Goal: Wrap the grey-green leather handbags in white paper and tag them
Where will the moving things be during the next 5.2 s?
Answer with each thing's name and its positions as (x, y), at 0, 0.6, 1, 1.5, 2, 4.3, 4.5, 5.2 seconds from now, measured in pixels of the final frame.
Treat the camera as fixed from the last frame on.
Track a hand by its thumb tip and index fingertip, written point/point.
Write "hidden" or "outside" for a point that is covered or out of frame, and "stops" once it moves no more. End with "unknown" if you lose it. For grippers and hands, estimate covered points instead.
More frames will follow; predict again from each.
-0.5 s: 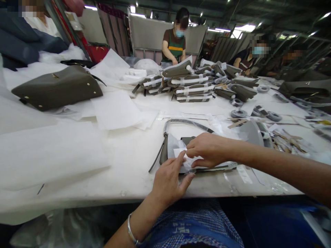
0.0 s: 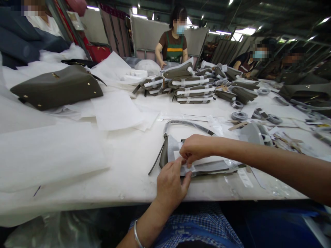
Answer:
grey-green handbag wrapped in white paper: (195, 156) (195, 156) (195, 156) (195, 156) (195, 156) hidden (246, 134) (237, 158)
coiled strap in white wrapping: (239, 116) (239, 116) (239, 116) (239, 116) (239, 116) (237, 106) (239, 111) (212, 125)
left hand: (188, 172)/(185, 161) (187, 173)/(189, 172) (188, 173)/(190, 173) (187, 176)/(192, 174) (181, 178)/(190, 174) unknown
right hand: (189, 164)/(188, 161) (181, 156)/(183, 148) (180, 153)/(172, 135) (179, 148)/(175, 137) (186, 169)/(178, 141) (239, 105)/(240, 106) (249, 114)/(247, 112) (225, 141)/(229, 127)

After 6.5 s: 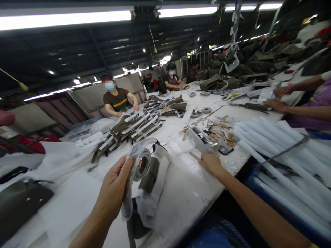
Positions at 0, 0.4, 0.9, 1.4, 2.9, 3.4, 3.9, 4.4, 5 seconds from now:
grey-green handbag wrapped in white paper: (150, 187) (145, 191) (144, 191) (145, 201) (142, 212) (142, 210) (151, 203) (148, 204) (149, 189)
coiled strap in white wrapping: (141, 165) (136, 166) (135, 170) (140, 172) (130, 180) (130, 180) (134, 181) (138, 182) (135, 172)
brown and white paper strip: (196, 158) (193, 153) (170, 155) (150, 164) (139, 166) (136, 166) (142, 169) (138, 170) (137, 168)
left hand: (135, 159)/(137, 160) (131, 157)/(136, 157) (132, 156)/(137, 154) (140, 160)/(140, 152) (141, 165)/(138, 156) (137, 168)/(139, 158) (143, 177)/(142, 159) (143, 170)/(142, 163) (140, 170)/(137, 162)
right hand: (201, 161)/(202, 162) (198, 155)/(197, 157) (177, 158)/(175, 159) (148, 166)/(150, 169) (144, 166)/(142, 166) (144, 163)/(145, 168) (144, 166)/(146, 171) (144, 165)/(145, 174) (210, 137)/(210, 143)

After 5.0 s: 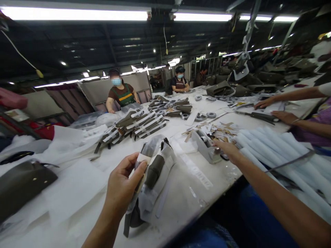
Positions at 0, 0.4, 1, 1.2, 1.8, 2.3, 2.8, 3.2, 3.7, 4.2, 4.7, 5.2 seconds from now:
grey-green handbag wrapped in white paper: (153, 180) (152, 179) (149, 182) (147, 190) (148, 193) (150, 193) (151, 194) (151, 187) stops
coiled strap in white wrapping: (143, 162) (142, 160) (148, 157) (149, 158) (149, 156) (152, 159) (150, 160) (162, 185) stops
brown and white paper strip: (143, 159) (141, 159) (145, 157) (145, 158) (148, 161) (152, 162) (149, 160) (151, 155) (151, 155) hidden hidden hidden
brown hang tag with string: hidden hidden hidden hidden hidden hidden hidden hidden hidden (221, 128) (194, 134) (181, 178)
left hand: (146, 161)/(142, 155) (144, 160)/(140, 154) (147, 160)/(146, 155) (148, 161)/(147, 155) (150, 166)/(147, 157) (152, 167)/(150, 158) (153, 168)/(149, 156) (141, 178)/(128, 161) (118, 187)/(116, 179) (169, 167)/(169, 158) (195, 140)/(194, 140) (189, 147)/(189, 149)
right hand: (213, 140)/(213, 146) (220, 150)/(220, 152) (181, 166)/(179, 168) (156, 165)/(157, 167) (154, 164)/(153, 166) (159, 162)/(158, 159) (152, 156)/(156, 163) (173, 173)/(170, 173) (223, 144)/(226, 142) (222, 123)/(220, 125) (197, 131)/(192, 129) (199, 133)/(196, 128)

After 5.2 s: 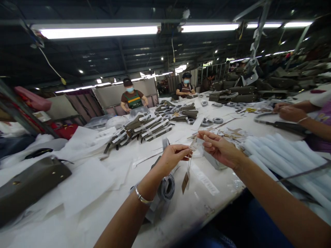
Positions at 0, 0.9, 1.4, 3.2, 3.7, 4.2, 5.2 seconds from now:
brown hang tag with string: (186, 179) (180, 166) (180, 171) hidden hidden (130, 203) (160, 182)
left hand: (194, 150)/(194, 152) (183, 140)/(186, 136) (177, 136)/(179, 131) unknown
right hand: (204, 137)/(201, 132) (198, 167)/(193, 152) (188, 178)/(186, 155) unknown

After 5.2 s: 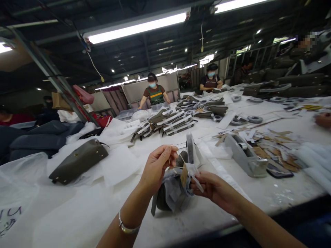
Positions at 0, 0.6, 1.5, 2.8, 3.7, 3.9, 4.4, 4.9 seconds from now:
brown hang tag with string: (187, 175) (188, 173) (179, 180) hidden (177, 181) (180, 182) (174, 171) (168, 172)
left hand: (172, 147)/(177, 151) (190, 147)/(195, 149) (168, 168)/(170, 169) (176, 172)/(176, 160) (157, 161)/(158, 155) (152, 163)/(155, 155) (165, 174)/(166, 155) (172, 175)/(163, 149)
right hand: (195, 174)/(191, 176) (183, 174)/(179, 170) (177, 182)/(176, 188) (178, 172)/(176, 179) (178, 183)/(175, 184) (183, 187)/(179, 186) (170, 173)/(171, 152) (170, 168)/(172, 150)

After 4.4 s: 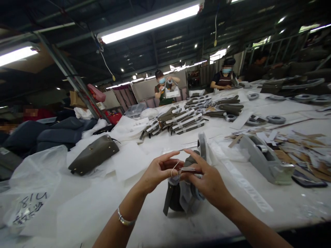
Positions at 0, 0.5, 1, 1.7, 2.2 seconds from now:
brown hang tag with string: (187, 170) (181, 171) (174, 172) (163, 165) (159, 163)
left hand: (179, 172)/(179, 153) (185, 175)/(176, 147) (178, 171)/(170, 157) (166, 166)/(159, 158) (160, 161)/(153, 155)
right hand: (183, 172)/(184, 150) (184, 167)/(185, 148) (190, 174)/(186, 168) (180, 173)/(172, 169) (182, 183)/(175, 186)

